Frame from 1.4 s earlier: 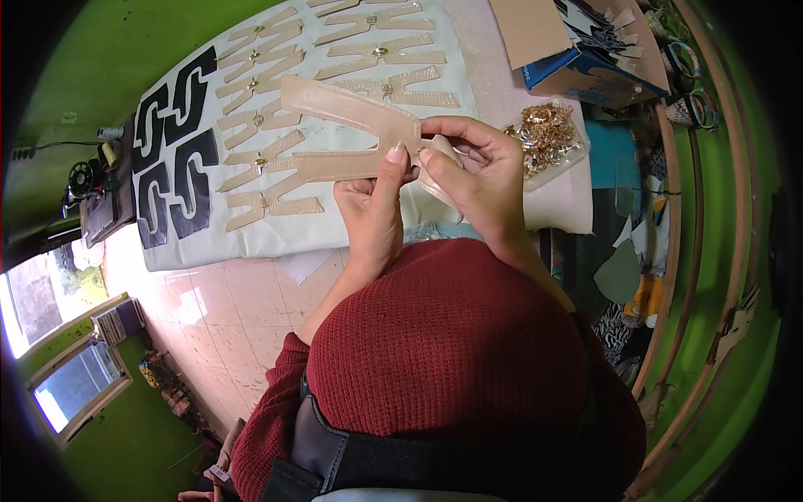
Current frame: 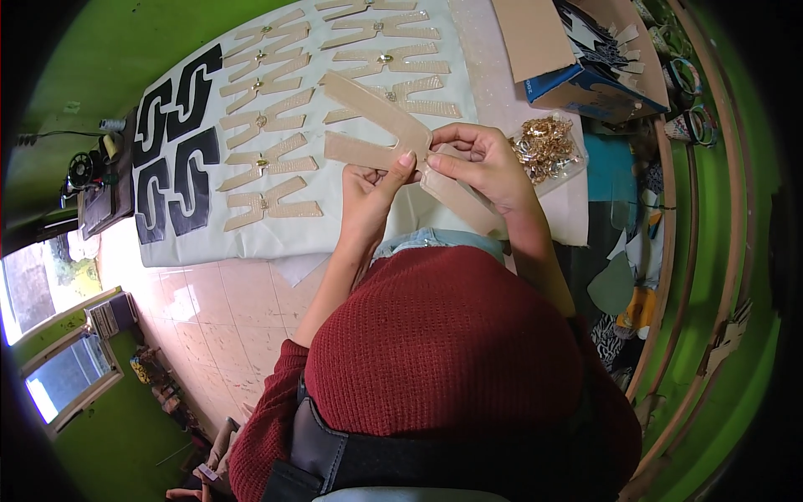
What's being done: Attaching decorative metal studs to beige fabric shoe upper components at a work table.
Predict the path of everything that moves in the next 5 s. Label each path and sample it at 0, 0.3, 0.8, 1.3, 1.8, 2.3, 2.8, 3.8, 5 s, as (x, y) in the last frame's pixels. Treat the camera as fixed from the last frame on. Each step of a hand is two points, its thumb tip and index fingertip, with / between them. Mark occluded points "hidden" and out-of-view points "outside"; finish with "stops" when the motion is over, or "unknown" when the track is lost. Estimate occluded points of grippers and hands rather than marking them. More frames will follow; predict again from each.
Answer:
beige H-shaped shoe upper with gold ornament: (422, 156) (406, 146) (408, 141) (412, 150) (394, 149) stops
left hand: (409, 153)/(415, 150) (390, 137)/(397, 140) (401, 144)/(394, 128) (372, 149)/(355, 145) (375, 167)/(354, 150) (397, 161)/(387, 133) (401, 162)/(387, 136) (388, 160)/(379, 135) (387, 158)/(379, 133)
right hand: (430, 161)/(422, 146) (469, 128)/(451, 108) (422, 162)/(416, 131) (423, 153)/(403, 160) (440, 141)/(441, 124) (406, 150)/(405, 140) (405, 149)/(404, 139) (421, 159)/(415, 136) (422, 160)/(421, 134)

